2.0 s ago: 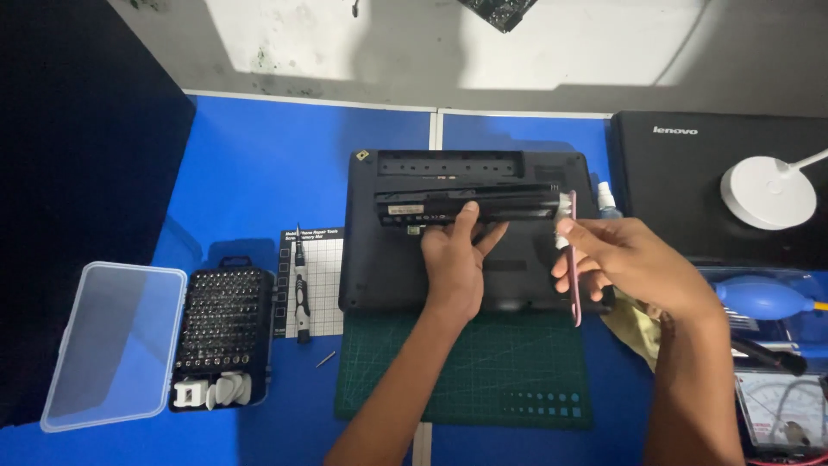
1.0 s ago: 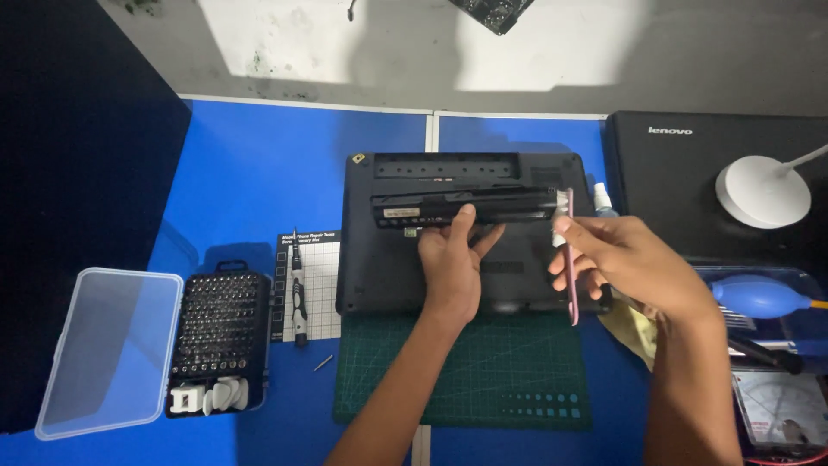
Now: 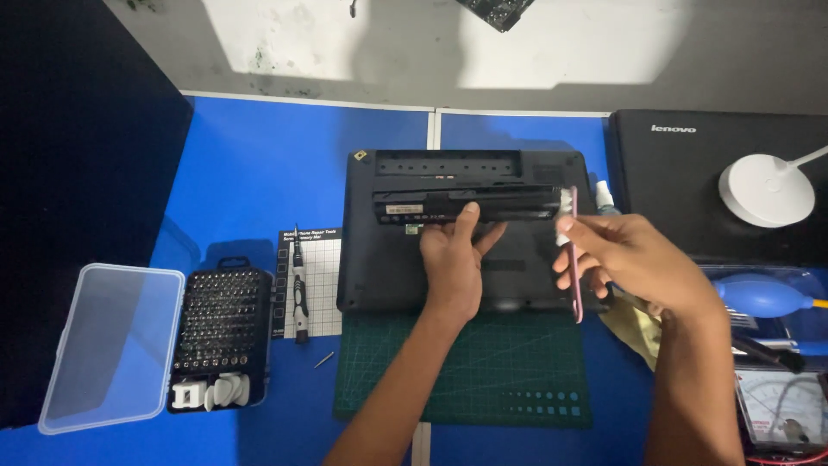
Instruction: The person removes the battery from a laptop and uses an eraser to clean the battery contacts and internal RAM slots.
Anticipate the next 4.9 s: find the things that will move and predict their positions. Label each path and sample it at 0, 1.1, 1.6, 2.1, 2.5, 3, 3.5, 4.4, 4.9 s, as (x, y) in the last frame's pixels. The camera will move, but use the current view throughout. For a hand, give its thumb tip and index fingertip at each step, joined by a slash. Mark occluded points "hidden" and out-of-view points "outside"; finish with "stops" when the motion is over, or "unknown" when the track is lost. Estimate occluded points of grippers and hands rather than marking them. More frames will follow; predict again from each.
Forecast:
left hand: (472, 208)/(468, 199) (468, 205)/(469, 211) (476, 209)/(475, 202) (472, 207)/(465, 231) (473, 208)/(471, 206) (472, 207)/(464, 225) (471, 207)/(465, 229) (475, 209)/(473, 207) (471, 207)/(466, 224)

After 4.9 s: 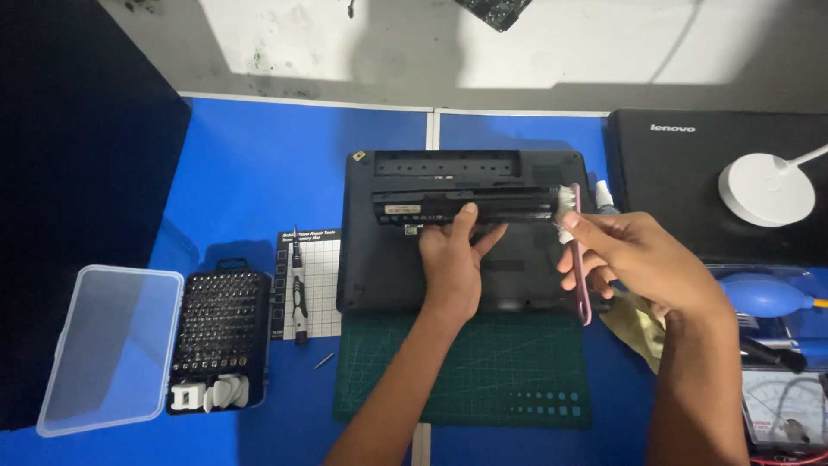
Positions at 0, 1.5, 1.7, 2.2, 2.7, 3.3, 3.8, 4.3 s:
left hand: (470, 208)/(466, 225) (472, 209)/(463, 231) (472, 209)/(468, 224) (477, 211)/(475, 203) (473, 211)/(468, 228) (476, 211)/(470, 236) (471, 208)/(461, 227) (470, 209)/(459, 236)

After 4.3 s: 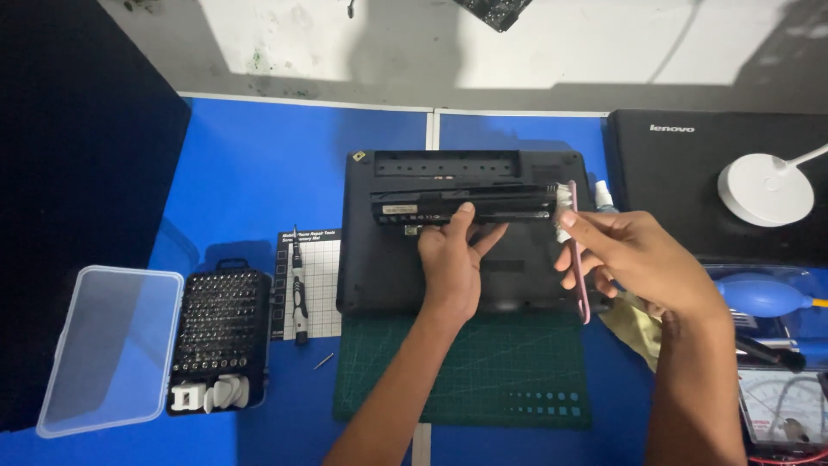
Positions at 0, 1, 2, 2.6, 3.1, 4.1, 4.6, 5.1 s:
pink cleaning brush: (577, 252) (573, 254) (578, 249) (596, 231) (597, 227) (592, 224) (595, 224) (579, 212)
left hand: (469, 208)/(458, 235) (478, 211)/(472, 204) (469, 208)/(452, 240) (475, 209)/(475, 216) (481, 208)/(478, 210) (482, 208)/(478, 210) (480, 208)/(475, 203) (475, 206)/(474, 202)
right hand: (559, 216)/(554, 254) (556, 221)/(545, 246) (561, 216)/(556, 252) (560, 216)/(565, 199) (560, 222)/(587, 191) (552, 221)/(572, 191) (556, 221)/(572, 188) (567, 204)/(565, 169)

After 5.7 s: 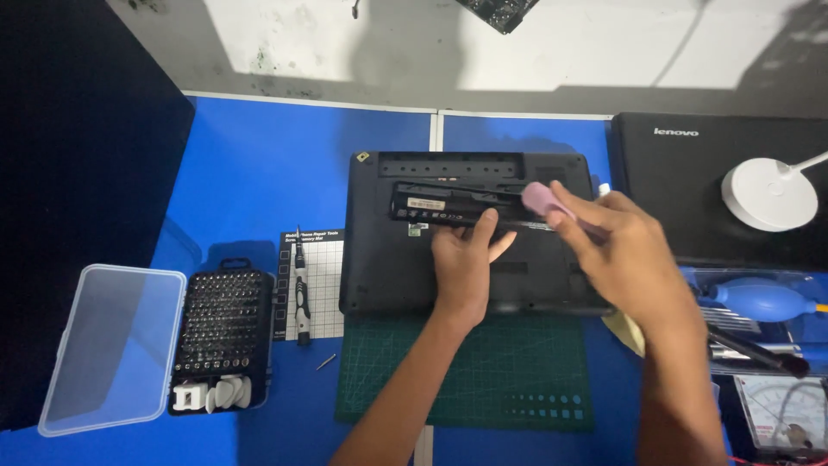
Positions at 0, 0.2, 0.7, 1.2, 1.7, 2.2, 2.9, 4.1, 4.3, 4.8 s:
pink cleaning brush: (574, 221) (562, 221) (547, 223) (566, 222) (598, 220) (585, 220) (559, 221) (587, 218) (573, 226) (579, 235)
left hand: (493, 213)/(486, 192) (489, 213)/(486, 201) (491, 215)/(492, 197) (489, 214)/(496, 215) (483, 207)/(483, 214) (480, 207)/(480, 202) (475, 207)/(483, 201) (478, 204)/(475, 196) (477, 203)/(476, 217) (478, 203)/(478, 204)
right hand: (555, 219)/(553, 185) (543, 220)/(536, 187) (530, 227)/(524, 190) (549, 227)/(540, 189) (576, 221)/(573, 186) (563, 221)/(561, 184) (542, 227)/(536, 188) (564, 221)/(564, 184) (550, 237)/(544, 198) (558, 244)/(547, 208)

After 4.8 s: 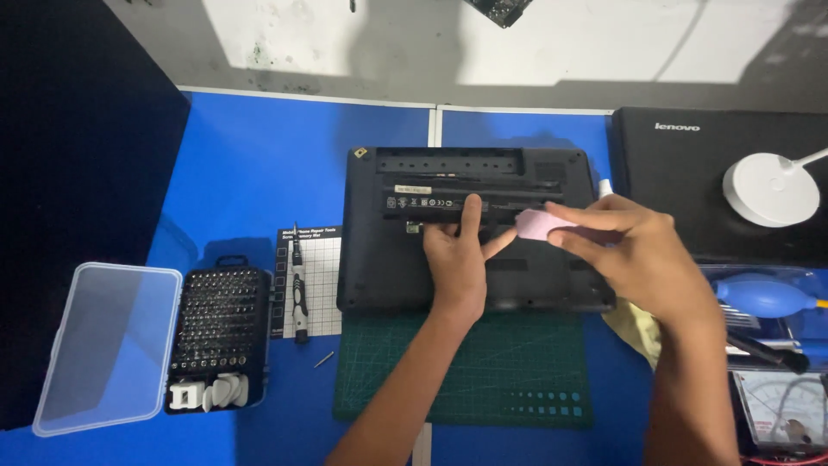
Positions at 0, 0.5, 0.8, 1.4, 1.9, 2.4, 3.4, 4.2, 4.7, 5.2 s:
pink cleaning brush: (577, 232) (543, 229) (539, 229) (585, 226) (589, 210) (570, 216) (545, 217) (556, 216) (563, 217) (584, 215)
left hand: (476, 199)/(476, 200) (468, 199)/(467, 219) (469, 200)/(470, 208) (469, 200)/(470, 216) (476, 201)/(473, 195) (482, 204)/(465, 184) (485, 210)/(478, 189) (480, 216)/(470, 212) (479, 216)/(468, 203) (481, 214)/(454, 241)
right hand: (556, 240)/(545, 204) (521, 240)/(510, 212) (518, 240)/(508, 211) (564, 235)/(558, 197) (574, 206)/(572, 175) (549, 223)/(547, 184) (527, 230)/(520, 191) (538, 236)/(527, 198) (544, 235)/(533, 197) (564, 236)/(554, 195)

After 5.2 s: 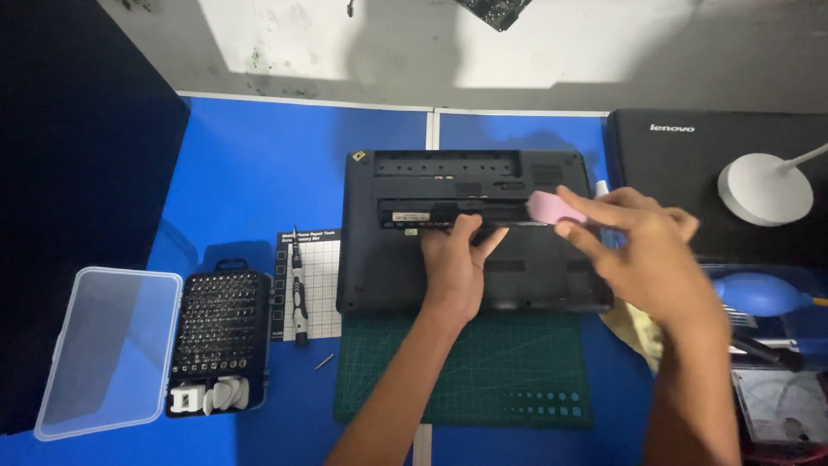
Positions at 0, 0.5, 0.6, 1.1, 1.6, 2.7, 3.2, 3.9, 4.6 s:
pink cleaning brush: (582, 216) (575, 217) (584, 216) (580, 214) (534, 222) (532, 207) stops
left hand: (481, 217)/(454, 242) (480, 217)/(464, 236) (480, 215)/(475, 212) (480, 215)/(476, 192) (491, 211)/(482, 198) (509, 210)/(492, 188) (516, 212)/(497, 190) (510, 215)/(483, 190) (514, 215)/(496, 191)
right hand: (563, 237)/(552, 197) (555, 234)/(547, 198) (564, 229)/(557, 196) (564, 226)/(555, 196) (516, 233)/(516, 206) (512, 219)/(509, 194) (517, 206)/(522, 189) (511, 215)/(511, 190) (516, 220)/(514, 198)

